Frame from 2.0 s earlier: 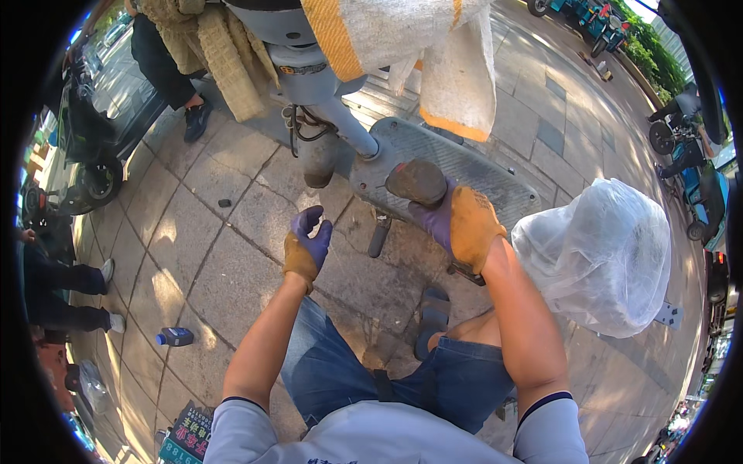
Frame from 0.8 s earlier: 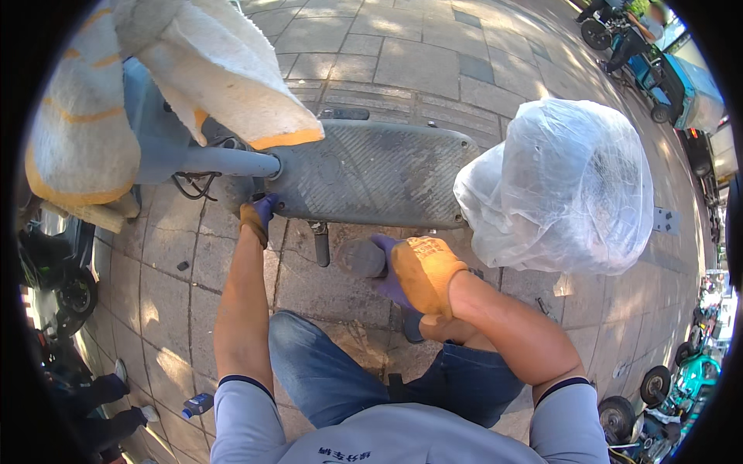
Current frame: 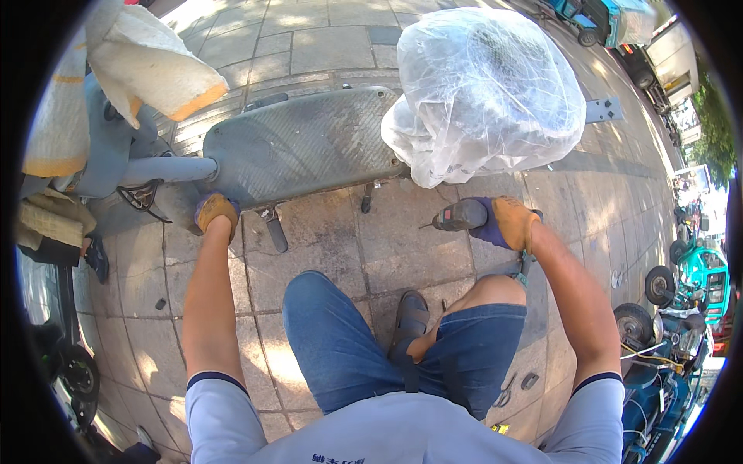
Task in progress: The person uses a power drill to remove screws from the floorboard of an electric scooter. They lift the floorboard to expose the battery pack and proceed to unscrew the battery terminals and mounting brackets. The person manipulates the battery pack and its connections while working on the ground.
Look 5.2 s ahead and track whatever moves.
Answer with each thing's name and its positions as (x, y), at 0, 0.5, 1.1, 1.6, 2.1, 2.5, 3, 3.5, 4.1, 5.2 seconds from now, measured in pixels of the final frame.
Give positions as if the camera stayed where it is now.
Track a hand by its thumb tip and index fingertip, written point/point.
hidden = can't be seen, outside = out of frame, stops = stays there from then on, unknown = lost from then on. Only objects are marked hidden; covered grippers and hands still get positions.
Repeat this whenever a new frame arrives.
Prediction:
cordless power drill: (467, 216) (355, 244) (324, 275) (365, 267) stops
left hand: (230, 201)/(221, 205) (217, 236)/(215, 236) (227, 221)/(211, 215) (230, 214)/(229, 213) (229, 208)/(230, 205) (241, 203)/(243, 202) (247, 200)/(249, 200) (244, 200)/(246, 199) (237, 207)/(239, 199) (238, 202)/(240, 196)
right hand: (474, 227)/(465, 203) (347, 245)/(340, 234) (314, 277)/(312, 281) (356, 262)/(355, 266) (353, 235)/(353, 232) (352, 253)/(349, 244) (349, 248)/(345, 237) (352, 248)/(351, 235) (351, 250)/(348, 232) (350, 249)/(345, 233)

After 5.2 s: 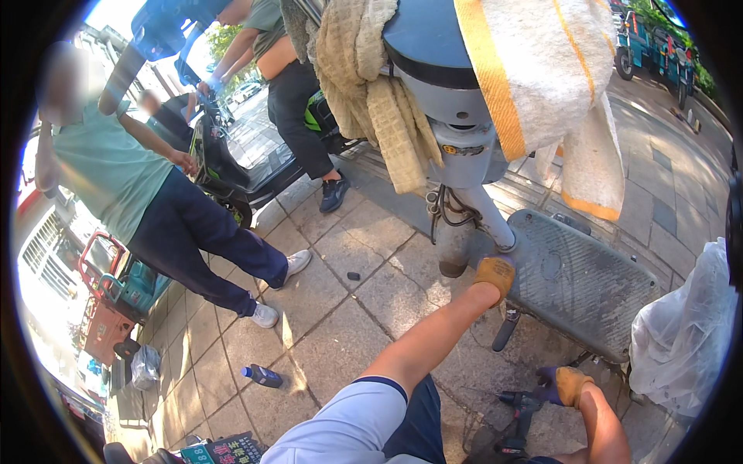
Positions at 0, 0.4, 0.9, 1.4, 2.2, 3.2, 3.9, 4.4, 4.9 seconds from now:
left hand: (494, 283)/(499, 280) (500, 283)/(503, 281) (490, 287)/(494, 278) (499, 283)/(499, 277) (489, 289)/(492, 281) (501, 281)/(509, 264) (481, 267)/(485, 255) (485, 280)/(494, 267) (480, 282)/(488, 268)

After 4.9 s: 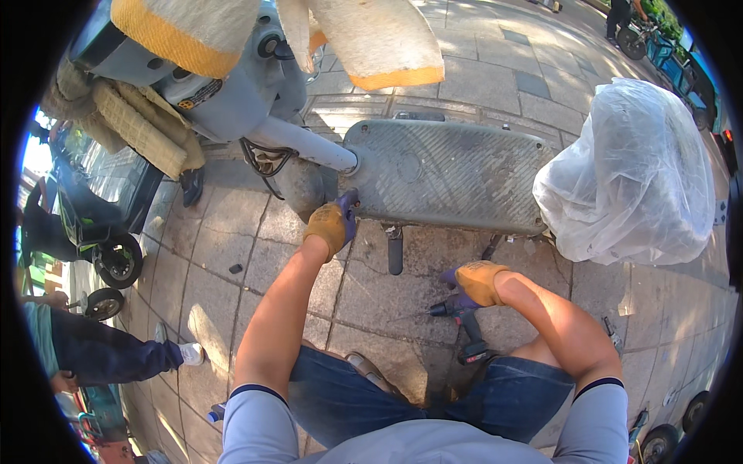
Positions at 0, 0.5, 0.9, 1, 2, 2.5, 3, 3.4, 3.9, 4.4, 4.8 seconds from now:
cordless power drill: (468, 320) (468, 320) (468, 320) (468, 320) (467, 315) (459, 319) (479, 272) (504, 330) (607, 313) (607, 299) (594, 311)
left hand: (347, 212)/(350, 194) (350, 205)/(351, 185) (346, 214)/(356, 196) (344, 215)/(353, 197) (335, 196)/(334, 189) (332, 213)/(333, 216) (349, 194)/(354, 194) (397, 247)/(393, 254) (483, 222)/(492, 186) (507, 238)/(519, 194) (558, 258)/(556, 256)
right hand: (463, 302)/(452, 282) (463, 295)/(457, 282) (421, 270)/(412, 247) (402, 261)/(394, 240) (467, 319)/(474, 321) (450, 329)/(462, 323) (464, 293)/(469, 288) (495, 326)/(494, 324) (594, 315)/(598, 309) (595, 298)/(598, 293) (584, 302)/(584, 299)

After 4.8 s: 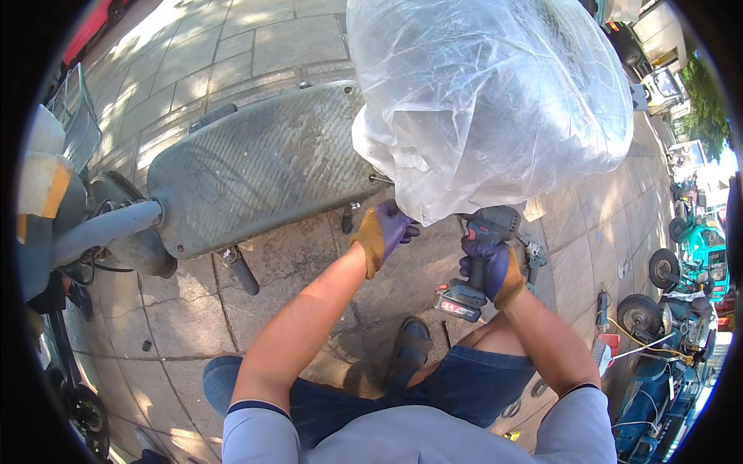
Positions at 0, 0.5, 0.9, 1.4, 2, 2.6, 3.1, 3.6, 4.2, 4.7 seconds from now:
cordless power drill: (482, 247) (472, 250) (432, 250) (385, 316) (351, 312) (329, 301) (331, 301) (373, 306) (332, 343) (332, 343)
gray scooter floorboard: (261, 165) (261, 165) (261, 165) (261, 165) (261, 165) (261, 165) (252, 173) (262, 155) (241, 164) (250, 171)
left hand: (411, 206)/(411, 202) (410, 187)/(416, 177) (379, 189)/(386, 186) (336, 232)/(347, 231) (322, 224)/(333, 225) (301, 219)/(307, 220) (246, 222)/(254, 225) (204, 224)/(211, 215) (188, 230)/(196, 222) (202, 244)/(210, 231)
right hand: (463, 245)/(463, 239) (450, 257)/(451, 247) (425, 229)/(427, 211) (383, 320)/(385, 306) (344, 312)/(345, 304) (337, 286)/(328, 290) (338, 293)/(331, 294) (362, 298)/(366, 298) (371, 167)/(366, 177) (366, 166)/(371, 170)

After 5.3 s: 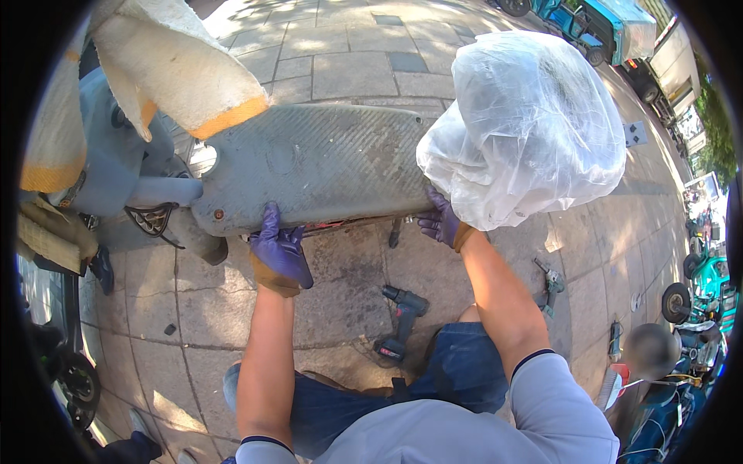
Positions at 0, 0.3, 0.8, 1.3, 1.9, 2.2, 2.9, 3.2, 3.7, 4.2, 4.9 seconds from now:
gray scooter floorboard: (316, 165) (315, 172) (309, 174) (313, 183) (343, 238) (347, 231) (351, 228) (371, 252) (374, 257) (293, 284) (249, 338)
left hand: (270, 207)/(267, 198) (273, 218)/(268, 210) (281, 220)/(274, 211) (289, 240)/(279, 227) (358, 309)/(364, 295) (358, 308)/(369, 299) (254, 248)/(261, 254) (290, 300)/(287, 314) (311, 328)/(304, 333) (211, 331)/(206, 323) (194, 374)/(192, 368)
right hand: (428, 186)/(423, 204) (431, 183)/(429, 196) (440, 183)/(438, 194) (440, 179)/(439, 194) (461, 180)/(458, 184) (461, 178)/(459, 182) (461, 178)/(460, 180) (479, 171)/(479, 169) (477, 179)/(477, 174) (381, 265)/(386, 274) (293, 327)/(299, 328)

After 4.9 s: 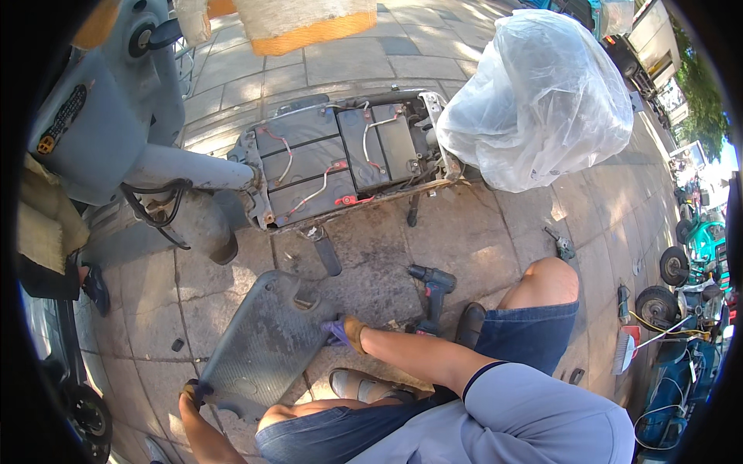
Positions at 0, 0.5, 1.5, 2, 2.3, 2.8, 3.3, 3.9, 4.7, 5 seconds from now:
cordless power drill: (434, 293) (417, 296) (478, 226) (501, 214) (490, 192) (418, 186) (368, 181) (369, 208) (412, 205) (446, 204)
left hand: (210, 391)/(207, 385) (212, 384)/(207, 382) (377, 265)/(367, 256) (366, 242)/(357, 223) (355, 215)/(345, 190) (343, 209)/(346, 186) (345, 211)/(354, 190) (343, 212)/(353, 190) (348, 200)/(355, 185) (342, 204)/(343, 190)
right hand: (316, 323)/(319, 323) (412, 298)/(427, 299) (449, 271)/(441, 256) (455, 250)/(443, 234) (465, 210)/(461, 186) (420, 208)/(414, 176) (411, 196)/(384, 173) (410, 227)/(387, 170) (419, 209)/(401, 177) (429, 208)/(420, 186)

